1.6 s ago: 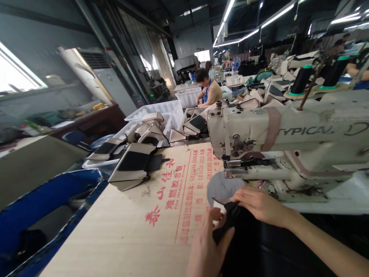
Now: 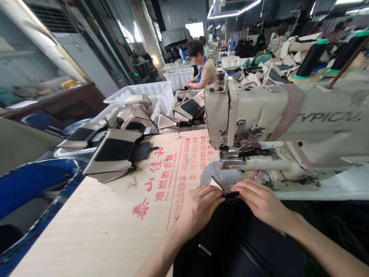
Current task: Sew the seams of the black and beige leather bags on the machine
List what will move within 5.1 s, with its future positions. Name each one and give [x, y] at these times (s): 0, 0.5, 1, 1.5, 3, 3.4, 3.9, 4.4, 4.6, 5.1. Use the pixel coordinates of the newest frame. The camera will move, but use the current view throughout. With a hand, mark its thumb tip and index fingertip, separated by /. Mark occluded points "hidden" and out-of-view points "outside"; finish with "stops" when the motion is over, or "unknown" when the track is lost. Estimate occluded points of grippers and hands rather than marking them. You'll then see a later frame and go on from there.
left hand: [223, 202]/[225, 198] [227, 195]/[222, 204] [227, 201]/[225, 212] [223, 202]/[229, 191] [224, 198]/[229, 188] [225, 200]/[230, 195] [224, 199]/[225, 200] [223, 195]/[230, 186] [223, 194]/[230, 187] [221, 191]/[226, 188]
right hand: [243, 199]/[232, 195] [239, 206]/[234, 204] [242, 205]/[233, 203] [243, 199]/[235, 196] [241, 194]/[233, 190] [238, 193]/[230, 190] [240, 193]/[231, 189] [238, 191]/[231, 188] [238, 191]/[231, 189] [239, 188]/[231, 187]

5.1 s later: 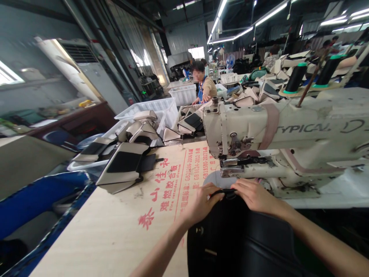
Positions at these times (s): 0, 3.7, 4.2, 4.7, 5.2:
black and beige leather bag: [236, 237] [202, 202] [202, 204] stops
left hand: [221, 196]/[226, 194] [216, 165]/[212, 173] stops
right hand: [237, 193]/[230, 193] [219, 169]/[216, 169] unknown

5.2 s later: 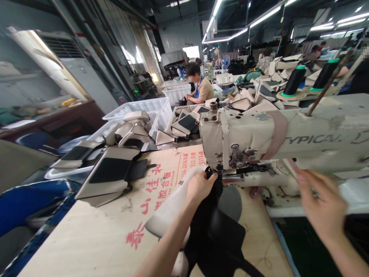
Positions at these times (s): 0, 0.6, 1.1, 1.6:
right hand: [296, 183]/[296, 172] [343, 196]/[343, 180] [219, 190]/[217, 190] [220, 185]/[216, 182]

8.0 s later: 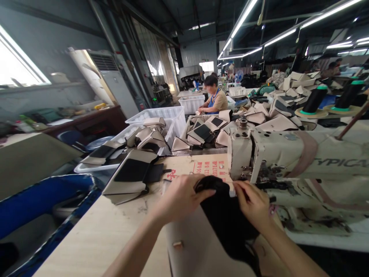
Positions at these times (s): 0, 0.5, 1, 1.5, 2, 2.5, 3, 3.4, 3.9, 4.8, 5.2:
black and beige leather bag: [210, 231] [204, 247] outside outside outside outside outside outside outside outside outside
left hand: [212, 192]/[205, 191] [197, 214]/[193, 216] [227, 255]/[224, 235] [235, 244]/[235, 231] [227, 232]/[224, 227] [224, 234]/[225, 232] [220, 230]/[223, 229] [190, 235]/[195, 231] outside outside outside
right hand: [237, 189]/[233, 187] [241, 201]/[238, 193] [248, 240]/[243, 240] [249, 234]/[245, 234] [248, 235]/[244, 235] [245, 233]/[246, 234] [242, 227]/[241, 229] [212, 227]/[211, 226] [230, 268]/[220, 269] outside outside

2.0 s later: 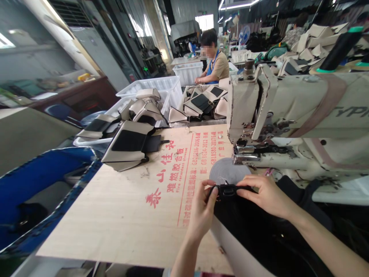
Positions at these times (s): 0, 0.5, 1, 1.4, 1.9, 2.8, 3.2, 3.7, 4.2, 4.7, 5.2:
black and beige leather bag: [257, 235] [259, 238] [261, 247] [231, 245] [223, 267] [236, 270] [234, 275] outside outside outside [248, 267]
left hand: [218, 190]/[216, 186] [215, 191]/[217, 190] [211, 188]/[215, 188] [182, 193]/[187, 190] [188, 246]/[198, 235] outside outside outside outside outside [226, 267]/[226, 264]
right hand: [238, 191]/[235, 191] [236, 190]/[237, 191] [233, 185]/[232, 187] [203, 186]/[203, 186] [219, 217]/[210, 218] [255, 269]/[236, 258] [258, 272]/[238, 266] [263, 276]/[241, 270] [261, 271]/[243, 273] [261, 258]/[246, 269] [251, 240]/[235, 238]

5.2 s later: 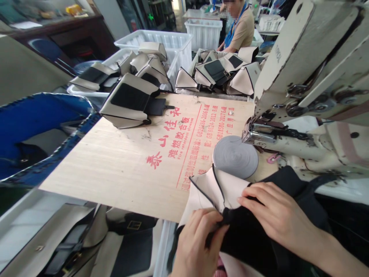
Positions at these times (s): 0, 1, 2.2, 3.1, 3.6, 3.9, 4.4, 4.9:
black and beige leather bag: [248, 231] [241, 221] [230, 208] [229, 208] [225, 209] [212, 199] [206, 190] [208, 190]
left hand: [224, 228]/[225, 225] [202, 191]/[208, 178] [200, 152]/[195, 151] [193, 153]/[191, 155] [183, 162]/[187, 162] [169, 151]/[177, 155] [169, 149]/[178, 151] [168, 150]/[175, 152]
right hand: [254, 209]/[237, 205] [227, 175]/[220, 171] [215, 159]/[211, 147] [214, 159]/[210, 151] [209, 156]/[208, 159] [192, 150]/[193, 152] [192, 146]/[196, 151] [191, 147]/[192, 149]

